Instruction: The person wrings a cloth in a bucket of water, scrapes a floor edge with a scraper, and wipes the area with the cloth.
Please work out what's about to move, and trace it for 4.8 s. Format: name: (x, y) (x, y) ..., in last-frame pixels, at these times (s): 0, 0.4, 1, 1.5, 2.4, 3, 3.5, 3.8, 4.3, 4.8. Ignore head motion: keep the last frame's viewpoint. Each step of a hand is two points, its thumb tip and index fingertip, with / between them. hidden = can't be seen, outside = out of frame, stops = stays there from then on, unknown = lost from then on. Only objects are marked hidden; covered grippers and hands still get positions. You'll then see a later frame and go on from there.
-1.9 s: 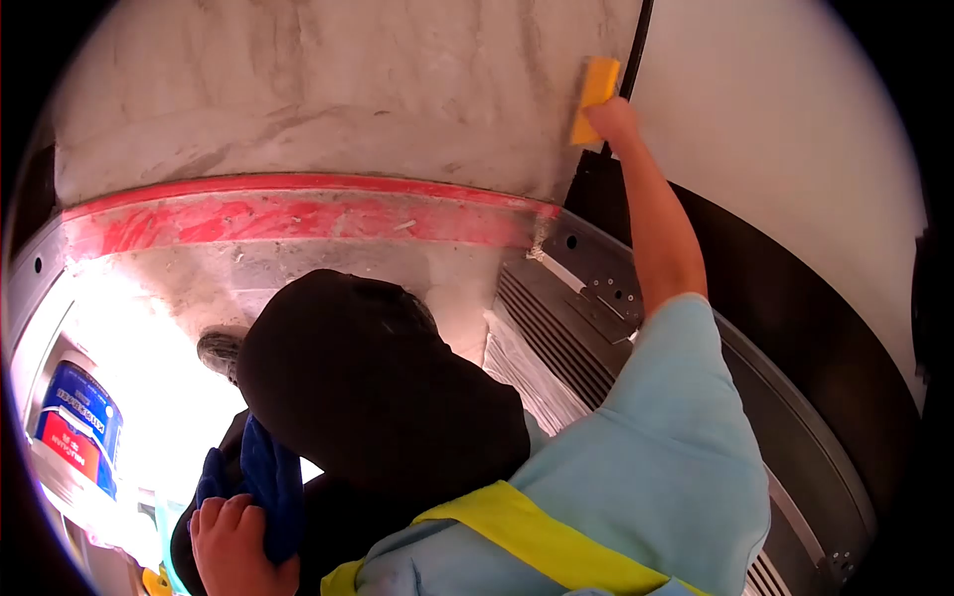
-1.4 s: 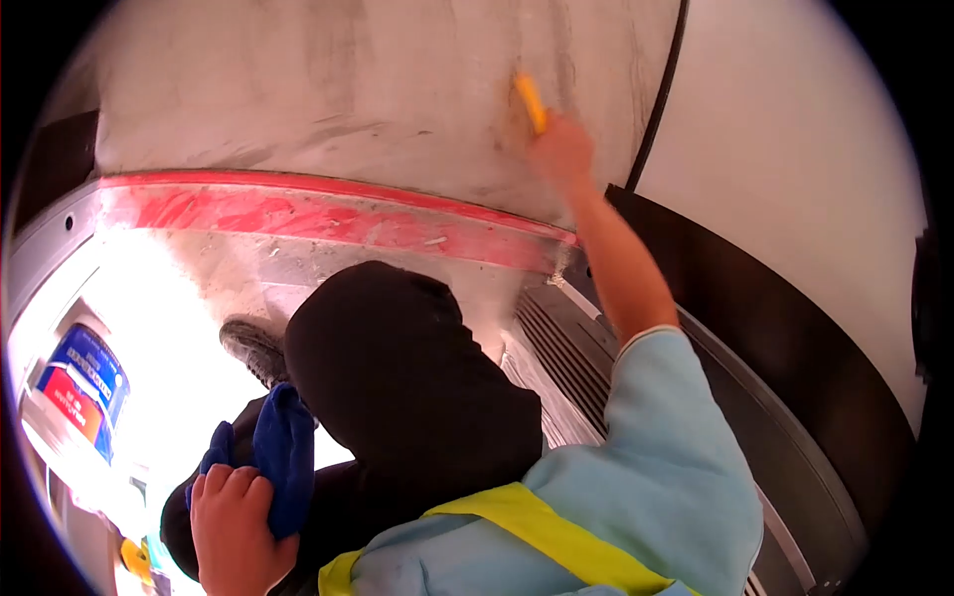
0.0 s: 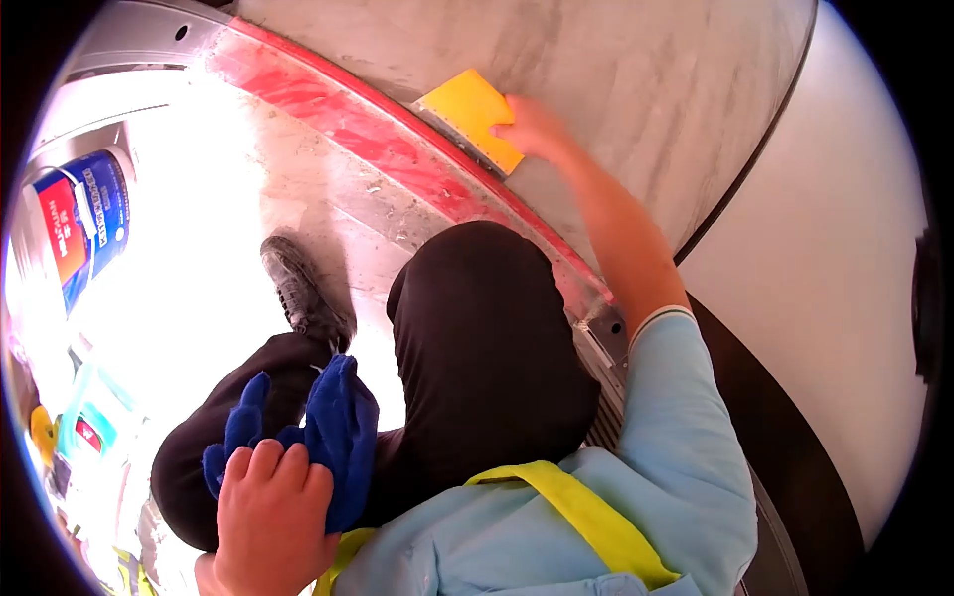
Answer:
yellow scraper: (471, 122) (529, 112) (585, 193) (613, 221) (612, 268) (599, 255) (534, 182) (500, 111) (397, 36) (377, 35)
blue cloth: (317, 434) (314, 430) (338, 402) (356, 406) (372, 396) (363, 399) (325, 419) (294, 440) (256, 442) (239, 448)
left hand: (327, 526)/(317, 500) (318, 520)/(310, 494) (325, 500)/(319, 466) (342, 498)/(332, 464) (348, 489)/(350, 445) (338, 495)/(338, 454) (323, 518)/(319, 484) (312, 529)/(300, 502) (292, 530)/(268, 507) (272, 528)/(257, 514)
right hand: (497, 128)/(507, 112) (548, 131)/(557, 114) (596, 212)/(602, 197) (627, 244)/(630, 229) (627, 283)/(628, 266) (617, 274)/(617, 257) (562, 199)/(570, 184) (518, 125)/(528, 106) (408, 41)/(416, 16) (386, 35)/(390, 16)

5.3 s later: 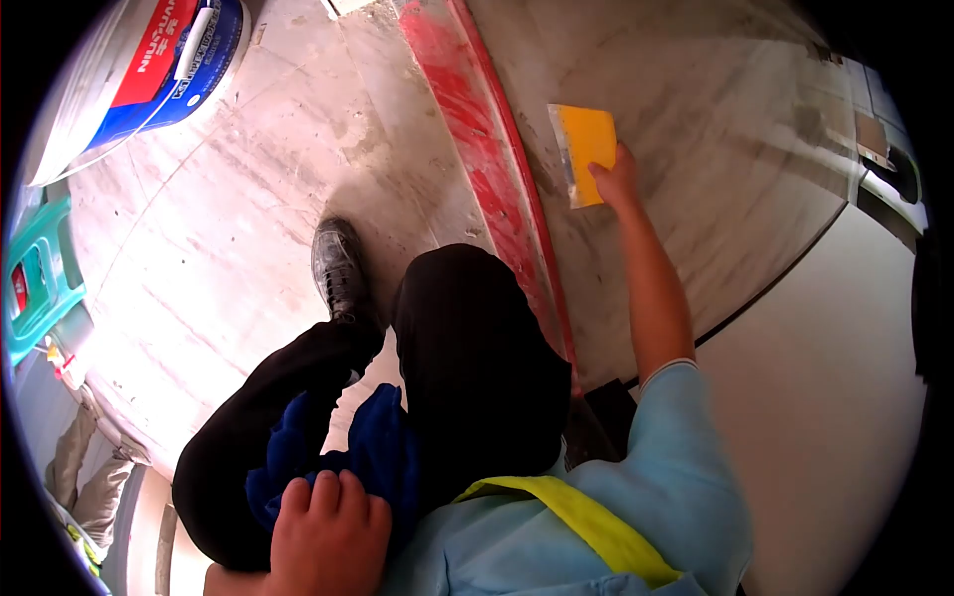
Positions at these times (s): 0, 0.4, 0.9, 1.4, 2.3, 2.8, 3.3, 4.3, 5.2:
yellow scraper: (584, 152) (575, 164) (529, 82) (517, 34) (513, 42) (639, 25) outside (564, 128) (544, 121)
blue cloth: (352, 450) (360, 455) (346, 457) (332, 454) (331, 456) (329, 438) (325, 433) (336, 442) (369, 455)
left hand: (369, 534)/(365, 517) (381, 536)/(374, 526) (368, 534)/(362, 523) (361, 528)/(355, 520) (364, 528)/(357, 520) (355, 520)/(350, 513) (351, 518)/(342, 509) (359, 527)/(352, 516) (395, 533)/(387, 524)
right hand: (579, 163)/(594, 152) (580, 177)/(594, 165) (535, 88)/(550, 74) (528, 37)/(541, 20) (523, 47)/(532, 31) (631, 40)/(641, 35) (578, 7)/outside (598, 140)/(592, 120) (554, 128)/(558, 109)

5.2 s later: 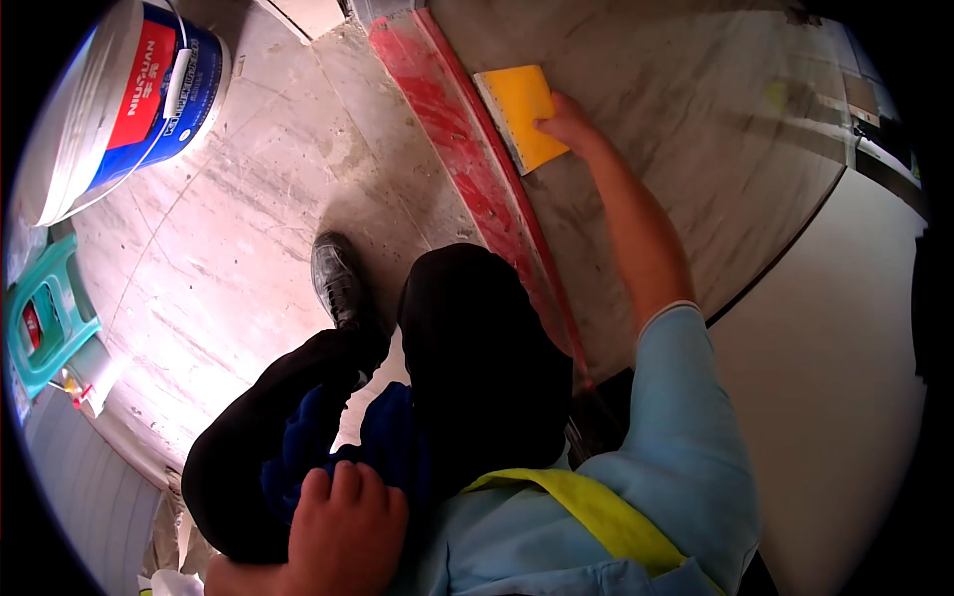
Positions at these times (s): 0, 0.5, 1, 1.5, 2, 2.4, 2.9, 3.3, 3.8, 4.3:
yellow scraper: (520, 116) (567, 110) (581, 146) (647, 168) (526, 166) (632, 265) (573, 249) (502, 308) (225, 568) (87, 535)
blue cloth: (362, 448) (361, 453) (394, 449) (411, 443) (461, 451) (487, 482) (675, 398) (660, 351) (576, 214) (616, 154)
left hand: (390, 524)/(382, 514) (392, 526)/(384, 517) (398, 539)/(400, 520) (412, 539)/(420, 517) (448, 516)/(449, 480) (386, 543)/(437, 375) (510, 488)/(485, 372) (498, 509)/(450, 348) outside/(273, 505) unknown
right hand: (530, 122)/(532, 103) (574, 116)/(582, 99) (595, 164)/(606, 149) (648, 190)/(656, 182) (553, 194)/(562, 174) (707, 372)/(685, 263) (673, 413)/(702, 331) (648, 358)/(663, 350) (542, 226)/(555, 211) (607, 186)/(626, 162)

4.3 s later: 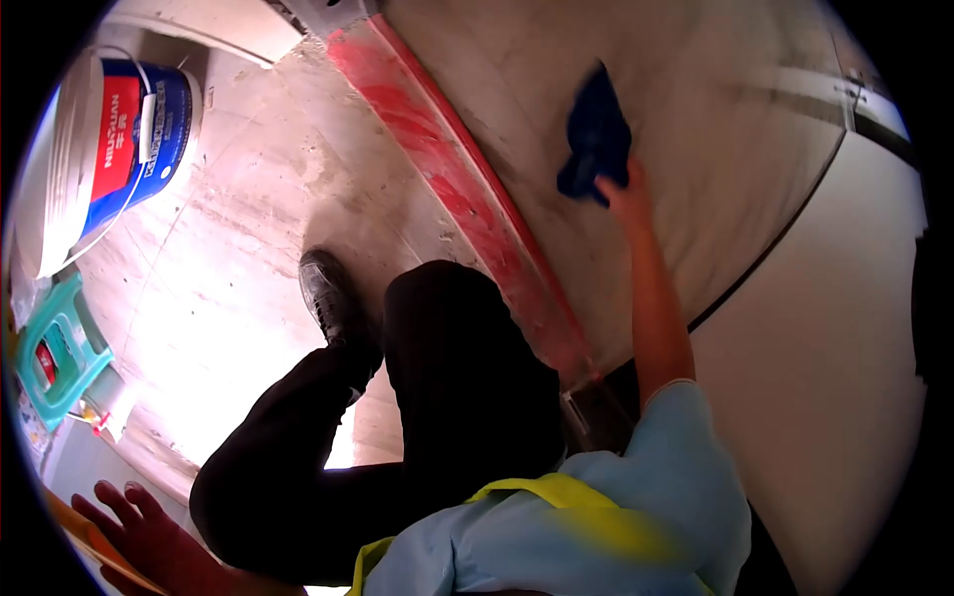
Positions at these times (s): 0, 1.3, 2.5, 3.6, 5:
yellow scraper: (95, 542) (103, 519) (66, 488) hidden hidden
blue cloth: (595, 137) (551, 56) (518, 164) (628, 278) (509, 144)
left hand: (93, 544)/(74, 503) (101, 551)/(81, 471) unknown
right hand: (588, 172)/(608, 144) (541, 50)/(577, 38) (523, 190)/(526, 155) (614, 296)/(640, 292) (471, 165)/(490, 148)

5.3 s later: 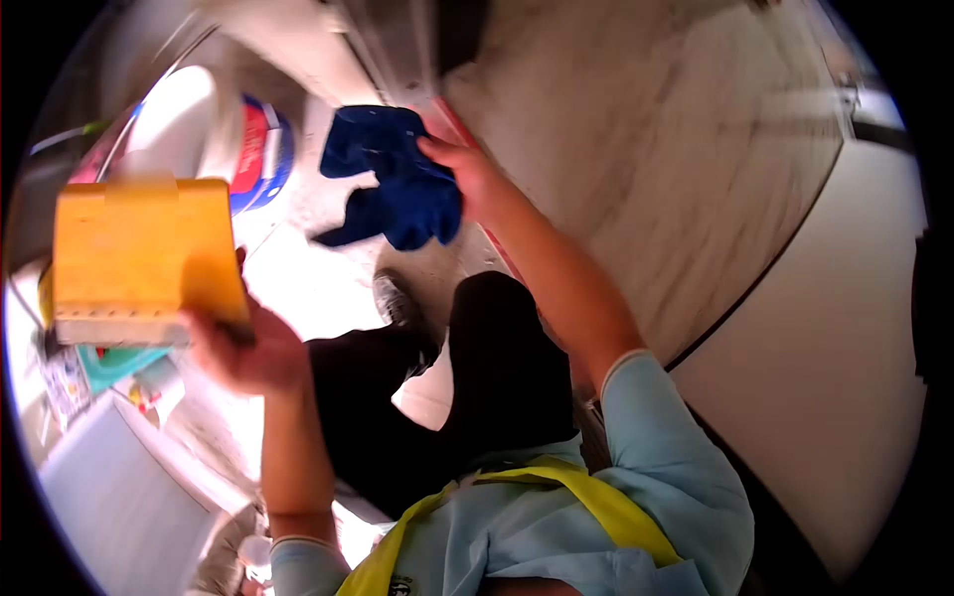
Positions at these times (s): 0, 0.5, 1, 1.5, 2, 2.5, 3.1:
yellow scraper: (148, 261) (186, 506) outside outside outside (334, 578) (319, 557)
blue cloth: (394, 179) (281, 428) (83, 445) (101, 192) (148, 481) (178, 531) (181, 518)
left hand: (172, 331)/(175, 277) (173, 563)/(184, 556) outside outside outside (339, 594)/(338, 591) (344, 577)/(356, 572)
right hand: (420, 140)/(393, 143) (224, 385)/(250, 378) (57, 438)/(77, 403) (65, 235)/(113, 150) (116, 492)/(94, 427) (153, 546)/(134, 518) (159, 520)/(145, 495)

